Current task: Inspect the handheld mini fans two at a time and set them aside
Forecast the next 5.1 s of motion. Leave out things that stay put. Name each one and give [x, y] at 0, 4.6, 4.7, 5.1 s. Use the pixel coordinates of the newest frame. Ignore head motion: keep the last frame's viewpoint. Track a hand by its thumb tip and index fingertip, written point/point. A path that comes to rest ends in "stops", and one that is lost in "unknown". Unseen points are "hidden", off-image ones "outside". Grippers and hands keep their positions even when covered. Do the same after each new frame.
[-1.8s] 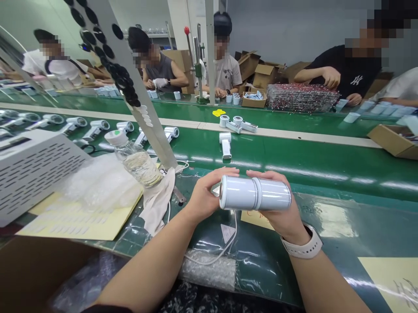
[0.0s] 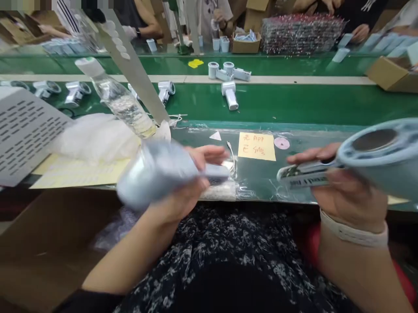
light blue handheld mini fan: hidden [225, 115] [225, 115] [219, 129]
light blue handheld mini fan: hidden [231, 118] [235, 110] [232, 124]
right hand: [330, 175]/[320, 165] [232, 125]/[225, 124] [230, 131]/[222, 127] [221, 152]/[214, 147]

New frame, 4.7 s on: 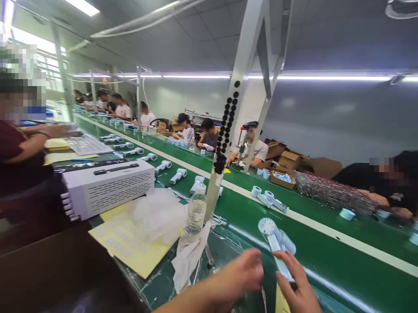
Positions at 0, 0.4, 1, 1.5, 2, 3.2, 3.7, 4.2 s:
light blue handheld mini fan: [274, 246] [266, 260] [258, 243] [253, 225] [250, 228] [252, 233] [254, 233] [258, 236]
light blue handheld mini fan: [286, 247] [282, 262] [273, 248] [264, 226] [265, 229] [266, 235] [268, 235] [270, 235]
left hand: [268, 266]/[278, 268] [274, 251]/[274, 252] [258, 231]/[269, 242] [246, 219]/[257, 224] [241, 217]/[257, 231] [241, 219]/[258, 240] [245, 220]/[261, 242] [248, 224]/[263, 244]
right hand: [279, 270]/[268, 256] [261, 293]/[253, 277] [282, 281]/[279, 258] [251, 299]/[242, 289] [258, 298]/[259, 302] [269, 279]/[262, 295] [271, 278]/[271, 300] [272, 276]/[269, 297]

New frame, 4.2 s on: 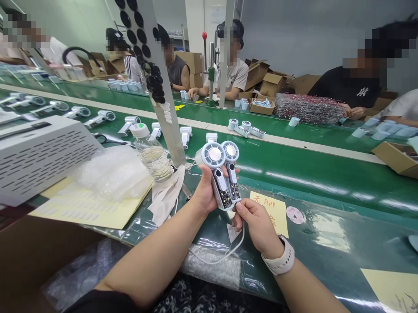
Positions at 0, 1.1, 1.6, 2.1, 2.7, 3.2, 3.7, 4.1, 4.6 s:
light blue handheld mini fan: [217, 172] [232, 175] [234, 179] [235, 179] [233, 171] [235, 173] [240, 176] [240, 177] [239, 181]
light blue handheld mini fan: [231, 168] [220, 159] [224, 165] [260, 195] [264, 184] [264, 186] [266, 185] [267, 184] [265, 190]
white charging cable: [225, 257] hidden hidden hidden [233, 245] stops
left hand: [201, 164]/[226, 177] [232, 190]/[231, 171] [227, 169]/[239, 183] [244, 197]/[238, 184] [243, 187]/[239, 173] [244, 184]/[239, 174] [249, 188]/[242, 179] [247, 188]/[242, 178] [240, 178]/[237, 174]

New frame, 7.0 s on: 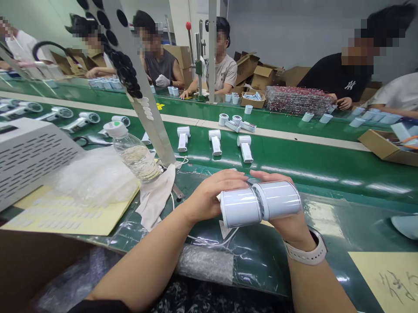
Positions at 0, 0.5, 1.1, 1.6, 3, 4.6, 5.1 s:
light blue handheld mini fan: [240, 207] [198, 168] [215, 177] [224, 186] hidden hidden hidden
light blue handheld mini fan: [278, 199] [273, 194] [268, 190] [255, 195] [337, 223] hidden hidden
light blue handheld mini fan: hidden hidden hidden hidden hidden [221, 181] [230, 187]
left hand: [242, 203]/[252, 190] [224, 175]/[217, 169] [208, 155]/[228, 171] [214, 167]/[240, 181] [235, 173]/[240, 177] [201, 172]/[238, 185] [182, 140]/[188, 142]

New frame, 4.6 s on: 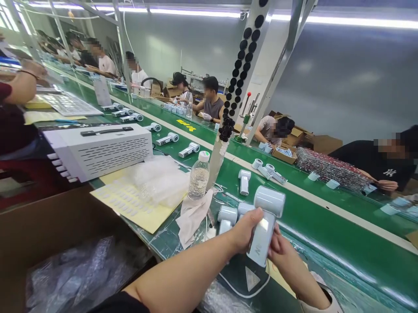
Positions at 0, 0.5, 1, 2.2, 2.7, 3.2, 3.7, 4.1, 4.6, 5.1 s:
light blue handheld mini fan: [265, 222] [271, 230] [279, 228] [267, 232] [269, 234] [274, 231] [241, 231] [244, 240] [260, 251] [151, 264]
translucent plastic bag: hidden hidden [173, 181] [173, 181] [173, 181] [179, 176] [204, 217] [210, 220] [259, 246] [160, 259]
left hand: [259, 207]/[281, 232] [240, 174]/[243, 177] [220, 150]/[226, 151] [264, 257]/[242, 253] [174, 165]/[173, 165] [180, 169]/[176, 172] [233, 232]/[229, 230] [240, 232]/[249, 225] [254, 230]/[262, 216] [147, 220]/[150, 201]
right hand: [258, 237]/[255, 226] [275, 239]/[264, 230] [287, 244]/[269, 230] [265, 249]/[260, 232] [269, 239]/[260, 231] [269, 236]/[268, 232] [246, 254]/[244, 234] [238, 261]/[233, 242] [325, 289]/[254, 273] [300, 268]/[269, 257]

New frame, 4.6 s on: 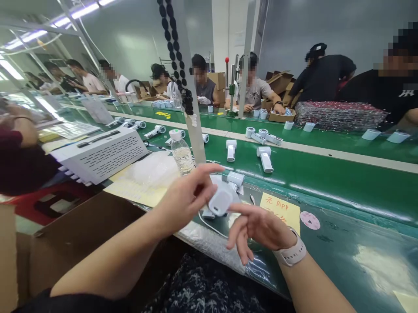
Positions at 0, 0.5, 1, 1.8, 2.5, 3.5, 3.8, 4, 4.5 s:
light blue handheld mini fan: [221, 199] [133, 222] hidden hidden hidden hidden hidden hidden hidden
light blue handheld mini fan: [265, 158] [265, 158] [265, 158] [278, 159] [250, 156] [240, 178] [240, 176] [240, 175] [237, 175]
light blue handheld mini fan: hidden hidden hidden hidden [257, 155] [258, 179] [260, 181] [260, 181] [249, 176]
translucent plastic bag: [202, 191] [126, 215] hidden hidden hidden hidden hidden hidden hidden
left hand: [213, 184]/[222, 172] [116, 192]/[121, 180] [129, 200]/[131, 194] [248, 183]/[252, 176] [245, 178]/[247, 165] [245, 164]/[244, 171] [242, 159]/[248, 171] [239, 157]/[246, 171] [234, 159]/[249, 172]
right hand: [269, 214]/[222, 217] [258, 205]/[238, 205] [250, 203]/[236, 200] [274, 170]/[275, 168] [251, 158]/[252, 164] [260, 181]/[270, 172] unknown

